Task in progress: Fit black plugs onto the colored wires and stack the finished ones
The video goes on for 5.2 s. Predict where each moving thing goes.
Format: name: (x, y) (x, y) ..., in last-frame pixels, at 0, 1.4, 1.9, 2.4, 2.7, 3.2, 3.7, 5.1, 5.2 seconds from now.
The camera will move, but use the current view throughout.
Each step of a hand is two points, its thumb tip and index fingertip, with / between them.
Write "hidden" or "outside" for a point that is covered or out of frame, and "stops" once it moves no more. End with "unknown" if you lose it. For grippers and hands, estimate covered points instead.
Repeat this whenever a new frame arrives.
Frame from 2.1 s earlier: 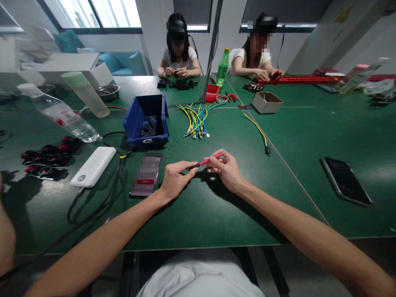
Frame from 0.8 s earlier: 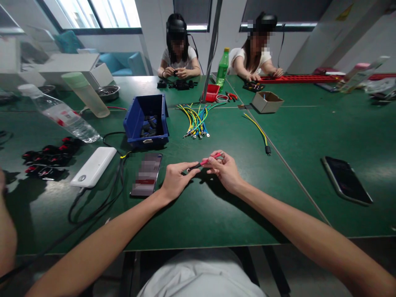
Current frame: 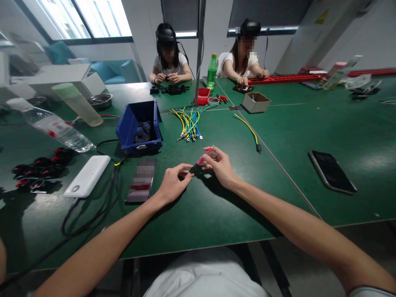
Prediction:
short red wire: (205, 155) (246, 127) (248, 130) (247, 135) (247, 135) (246, 138) hidden (247, 141) (247, 141)
black plug: (195, 168) (246, 142) hidden hidden hidden hidden hidden (253, 152) (253, 152)
left hand: (193, 175)/(195, 169) (150, 144)/(148, 137) (149, 142)/(146, 147) (150, 141)/(148, 147) (150, 141)/(149, 147) (150, 140)/(147, 148) (150, 141)/(148, 147) (143, 141)/(144, 138) (140, 140)/(140, 139)
right hand: (203, 156)/(204, 151) (244, 126)/(242, 124) (246, 132)/(247, 130) (246, 138)/(247, 136) (246, 139)/(249, 138) (245, 138)/(249, 138) (234, 138)/(235, 138) (188, 127)/(194, 129) (188, 127)/(194, 129)

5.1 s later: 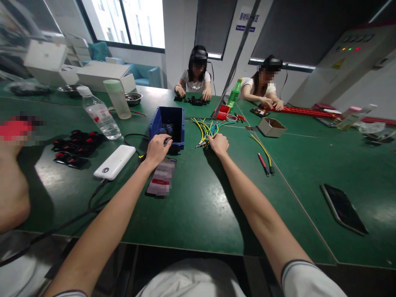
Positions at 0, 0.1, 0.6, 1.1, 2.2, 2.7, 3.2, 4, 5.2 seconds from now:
yellow-green wire: hidden hidden hidden (220, 132) (235, 145) (244, 155) (247, 157) (252, 157) (252, 156)
black plug: (167, 140) (165, 140) (175, 144) (186, 149) (203, 171) (205, 173) (207, 173) stops
left hand: (171, 141)/(171, 138) (169, 140)/(169, 138) (177, 143)/(177, 139) (186, 152)/(186, 150) (202, 174)/(203, 171) (204, 174)/(206, 174) (206, 175)/(208, 175) stops
right hand: (209, 137)/(213, 140) (209, 137)/(214, 140) (214, 139)/(218, 139) (218, 136)/(217, 139) (230, 147)/(233, 153) (232, 161)/(235, 162) (233, 162)/(236, 164) stops

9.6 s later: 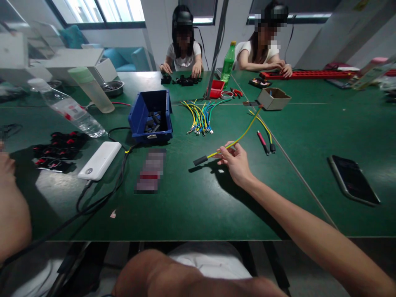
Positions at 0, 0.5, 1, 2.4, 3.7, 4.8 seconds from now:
yellow-green wire: (239, 139) (237, 138) (240, 137) (239, 139) (238, 139) (244, 128)
black plug: (200, 160) (199, 162) (200, 160) (200, 160) (202, 162) (217, 155)
right hand: (219, 147)/(225, 147) (218, 148)/(223, 147) (220, 147)/(225, 146) (217, 150)/(222, 148) (213, 153)/(218, 150) (227, 141)/(230, 132)

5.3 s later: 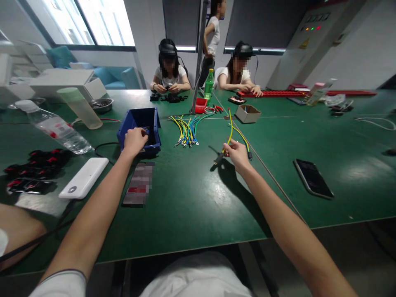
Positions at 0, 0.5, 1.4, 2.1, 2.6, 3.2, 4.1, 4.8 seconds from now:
yellow-green wire: (231, 134) (235, 134) (241, 134) stops
black plug: (218, 159) hidden hidden hidden (250, 156) stops
yellow-green wire: hidden hidden hidden hidden hidden (199, 118) (208, 131) (211, 126)
left hand: (147, 136)/(146, 133) (148, 144)/(148, 140) (148, 143)/(149, 141) (149, 144)/(150, 141) (148, 144)/(150, 140) (148, 144)/(150, 141) (148, 143)/(150, 139) (142, 132)/(142, 130)

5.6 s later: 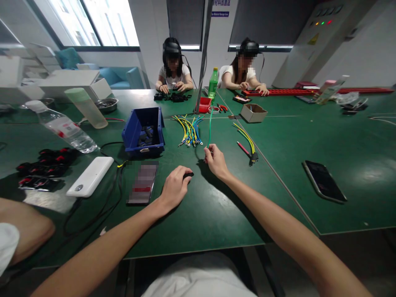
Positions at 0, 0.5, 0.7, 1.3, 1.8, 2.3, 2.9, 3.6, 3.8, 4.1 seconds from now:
yellow-green wire: (210, 130) (215, 138) (216, 138) (218, 138) (220, 139) (224, 138) stops
right hand: (206, 149)/(207, 152) (203, 158)/(204, 161) (201, 159)/(203, 162) (201, 159)/(203, 160) (201, 160)/(205, 160) stops

